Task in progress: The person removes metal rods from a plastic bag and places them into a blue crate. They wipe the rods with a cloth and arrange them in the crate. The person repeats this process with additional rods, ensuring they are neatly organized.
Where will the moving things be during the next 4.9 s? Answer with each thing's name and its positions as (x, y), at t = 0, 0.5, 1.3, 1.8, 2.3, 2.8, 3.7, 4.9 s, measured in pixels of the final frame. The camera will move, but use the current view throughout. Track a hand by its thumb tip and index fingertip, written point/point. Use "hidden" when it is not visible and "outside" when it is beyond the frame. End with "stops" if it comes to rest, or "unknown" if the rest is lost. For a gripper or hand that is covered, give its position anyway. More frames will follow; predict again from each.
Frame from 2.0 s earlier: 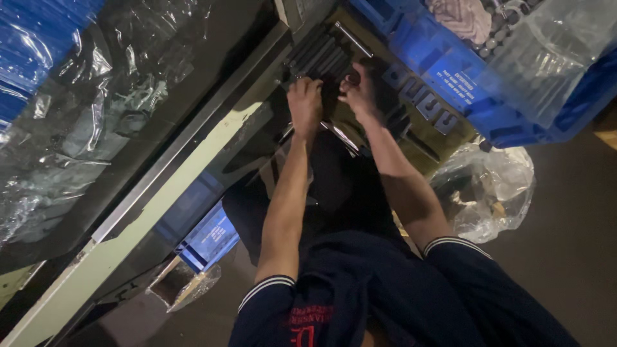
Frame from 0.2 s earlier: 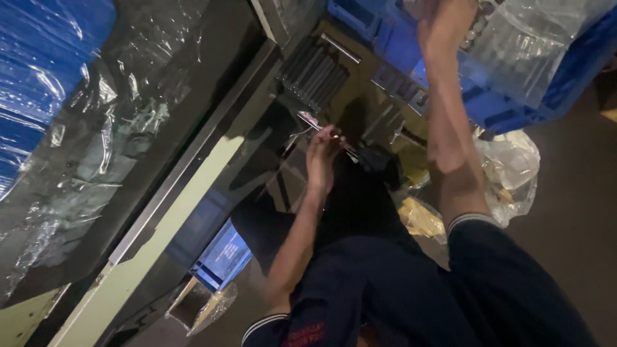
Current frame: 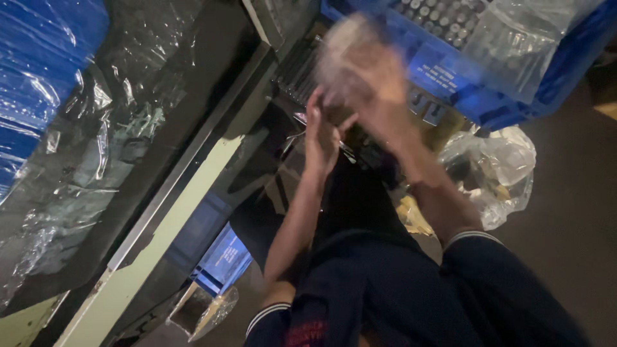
pink patterned cloth: (347, 53) (337, 95) (429, 12) stops
clear plastic bag: (516, 46) (516, 46) (529, 43) (511, 53) (440, 74) (381, 110) (402, 144) (523, 25)
left hand: (314, 112)/(326, 96) (311, 98)/(339, 81) (299, 168)/(307, 164) (297, 163)/(303, 159) (360, 77)/(374, 57) (313, 65)/(333, 60) (336, 105)/(353, 88) (352, 155)/(353, 153)
right hand: (367, 72)/(371, 47) (331, 115)/(328, 87) outside (575, 17)/(587, 9) (481, 86)/(507, 42) (413, 117)/(404, 110) (446, 111)/(426, 108) (563, 16)/(596, 6)

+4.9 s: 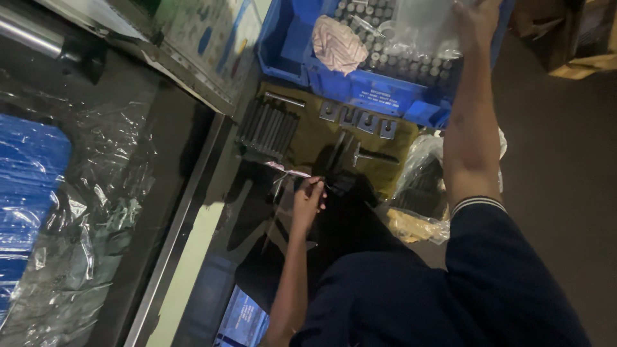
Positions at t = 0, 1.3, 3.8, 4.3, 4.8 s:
pink patterned cloth: (338, 44) (338, 44) (338, 44) (339, 36) (268, 158)
clear plastic bag: (426, 27) (355, 125) hidden hidden hidden
left hand: (321, 183)/(323, 181) (333, 135)/(306, 106) (287, 226)/(287, 223) (282, 221)/(283, 217) (263, 175)/(274, 150)
right hand: (459, 8)/outside (386, 85)/(378, 90) unknown

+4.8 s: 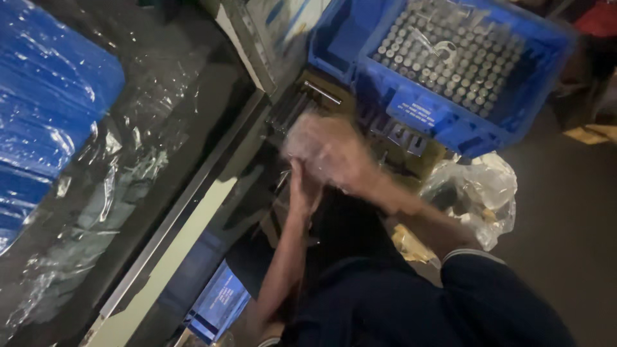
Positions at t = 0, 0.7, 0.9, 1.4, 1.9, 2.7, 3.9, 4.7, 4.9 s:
pink patterned cloth: (310, 147) (268, 228) (231, 207) (257, 196) (258, 195) (245, 195) (385, 52) (371, 58) (372, 55)
left hand: (294, 164)/(308, 143) (280, 209)/(258, 178) (236, 195)/(230, 180) (270, 183)/(266, 176) (264, 190)/(263, 185) (238, 195)/(267, 170) (315, 182)/(317, 164) (293, 223)/(295, 222) (295, 222)/(297, 219)
right hand: (319, 150)/(309, 125) (308, 163)/(241, 144) (281, 175)/(224, 170) (253, 199)/(253, 153) (268, 208)/(263, 193) (257, 228)/(232, 201) (378, 60)/(396, 33) (365, 73)/(375, 44) (376, 66)/(390, 39)

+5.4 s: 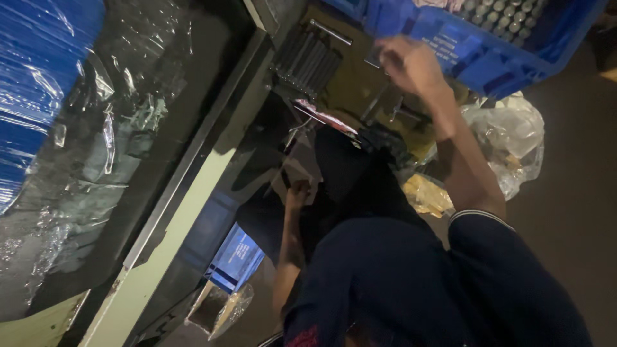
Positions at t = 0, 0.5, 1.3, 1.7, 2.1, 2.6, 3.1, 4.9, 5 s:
sliding machine door with blue window and steel handle: (87, 87) (87, 87) (87, 87) (87, 87) (87, 87) (87, 87) (87, 87) hidden (68, 75)
right hand: (389, 57)/(386, 44) (380, 94)/(384, 81) (380, 96)/(387, 79) (378, 97)/(380, 85) (345, 134)/(344, 119) (395, 121)/(395, 97) (372, 122)/(383, 88) outside outside

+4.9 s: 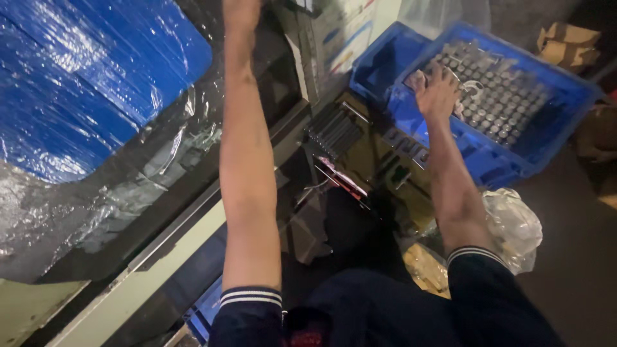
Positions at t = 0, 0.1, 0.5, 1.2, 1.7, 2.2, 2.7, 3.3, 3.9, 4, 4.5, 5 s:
sliding machine door with blue window and steel handle: hidden (147, 122) (102, 168) outside outside outside stops
T-shaped metal rod part: hidden hidden hidden hidden hidden hidden hidden hidden hidden hidden (73, 148) (115, 138)
right hand: (420, 75)/(435, 61) (417, 82)/(422, 71) (423, 81)/(434, 70) (295, 52)/(336, 27) (308, 46)/(346, 25) (325, 40)/(354, 16) (320, 29)/(328, 25) (309, 30)/(323, 29) (312, 24)/(327, 20) (312, 23)/(324, 23) (319, 25)/(325, 29) (307, 52)/(312, 44)

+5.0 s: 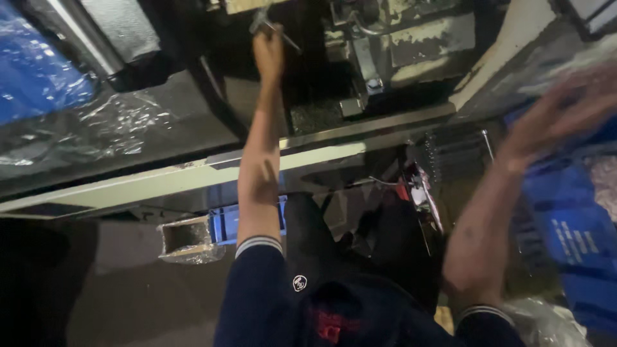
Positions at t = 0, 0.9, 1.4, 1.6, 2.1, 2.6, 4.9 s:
T-shaped metal rod part: hidden hidden hidden hidden (512, 255) (410, 165) hidden
T-shaped metal rod part: (272, 28) (324, 114) (451, 246) (465, 258) (495, 292) (496, 294) hidden
left hand: (276, 26)/(271, 25) (332, 114)/(336, 123) (457, 255)/(457, 262) (466, 269)/(470, 272) (483, 276)/(492, 270) (423, 194)/(429, 197) outside
right hand: (552, 69)/(564, 62) (426, 147)/(432, 148) (488, 274)/(488, 252) (503, 284)/(499, 256) (506, 267)/(508, 241) (611, 196)/(616, 187) unknown

